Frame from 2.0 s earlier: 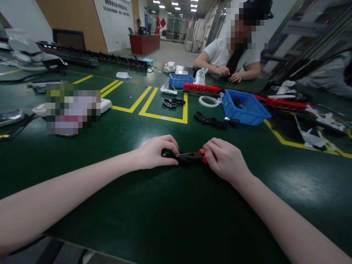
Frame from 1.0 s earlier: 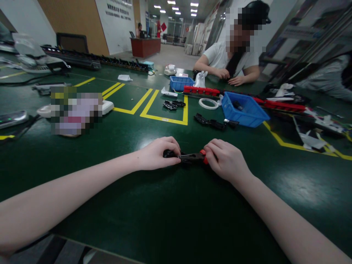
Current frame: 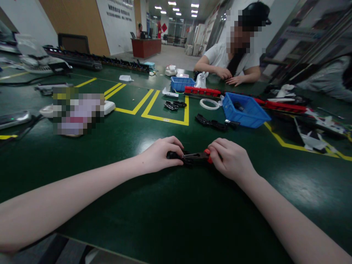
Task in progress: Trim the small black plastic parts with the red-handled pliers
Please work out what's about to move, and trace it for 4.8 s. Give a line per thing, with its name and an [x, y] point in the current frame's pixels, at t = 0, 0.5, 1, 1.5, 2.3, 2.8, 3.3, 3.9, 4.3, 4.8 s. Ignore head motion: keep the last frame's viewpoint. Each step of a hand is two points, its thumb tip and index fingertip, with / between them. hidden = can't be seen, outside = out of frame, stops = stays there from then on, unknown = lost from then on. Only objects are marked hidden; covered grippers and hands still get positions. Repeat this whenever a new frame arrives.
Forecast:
right hand: [210, 148]/[209, 153] [210, 148]/[208, 152] [209, 149]/[208, 153] [206, 149]/[208, 150] [199, 158]/[209, 152] stops

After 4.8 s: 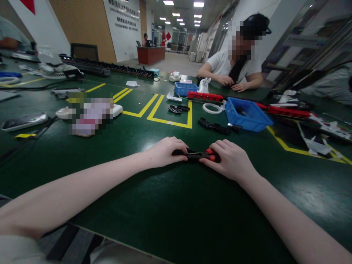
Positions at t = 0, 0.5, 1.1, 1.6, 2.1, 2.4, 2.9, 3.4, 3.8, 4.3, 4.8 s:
right hand: [201, 158]/[210, 154] [203, 157]/[211, 153] [212, 149]/[210, 152] [214, 148]/[212, 153] [211, 150]/[211, 154] [212, 149]/[212, 154] [213, 149]/[213, 154] [213, 148]/[213, 151] [212, 149]/[213, 153] [210, 150]/[213, 153] [215, 147]/[215, 152]

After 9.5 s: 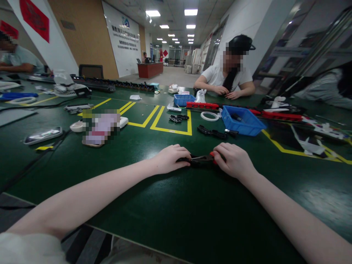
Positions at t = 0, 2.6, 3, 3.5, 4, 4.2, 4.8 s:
red-handled pliers: [212, 158] [213, 158] [216, 163] [218, 165] [217, 164] [217, 164] [218, 172]

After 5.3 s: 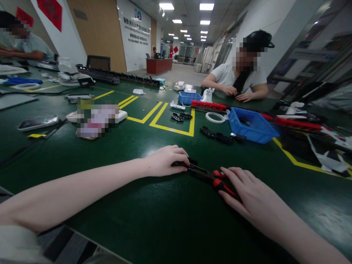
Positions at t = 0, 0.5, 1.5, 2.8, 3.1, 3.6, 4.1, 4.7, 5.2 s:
red-handled pliers: [217, 179] [222, 171] [217, 176] [218, 176] [224, 170] [221, 173] [219, 175] [219, 176] [220, 178]
left hand: [185, 170]/[188, 167] [185, 170]/[188, 167] [186, 169]/[189, 165] [208, 222]/[223, 219] [187, 168]/[191, 157] [183, 170]/[188, 166] stops
right hand: [220, 188]/[219, 171] [225, 180]/[224, 164] [221, 185]/[219, 170] [225, 181]/[222, 167] [229, 178]/[230, 158] [226, 180]/[228, 164] [224, 181]/[224, 168] [224, 183]/[224, 169] [224, 185]/[222, 170]

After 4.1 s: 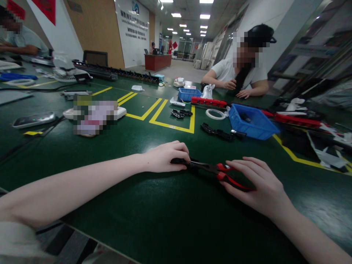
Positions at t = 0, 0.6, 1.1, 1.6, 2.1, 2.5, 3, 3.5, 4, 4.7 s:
right hand: [225, 178]/[226, 164] [225, 180]/[225, 166] [226, 181]/[224, 167] [224, 182]/[223, 169] [226, 182]/[227, 168] [222, 184]/[220, 170] [223, 184]/[220, 172] [219, 184]/[217, 172] [224, 183]/[222, 170] [223, 182]/[220, 165]

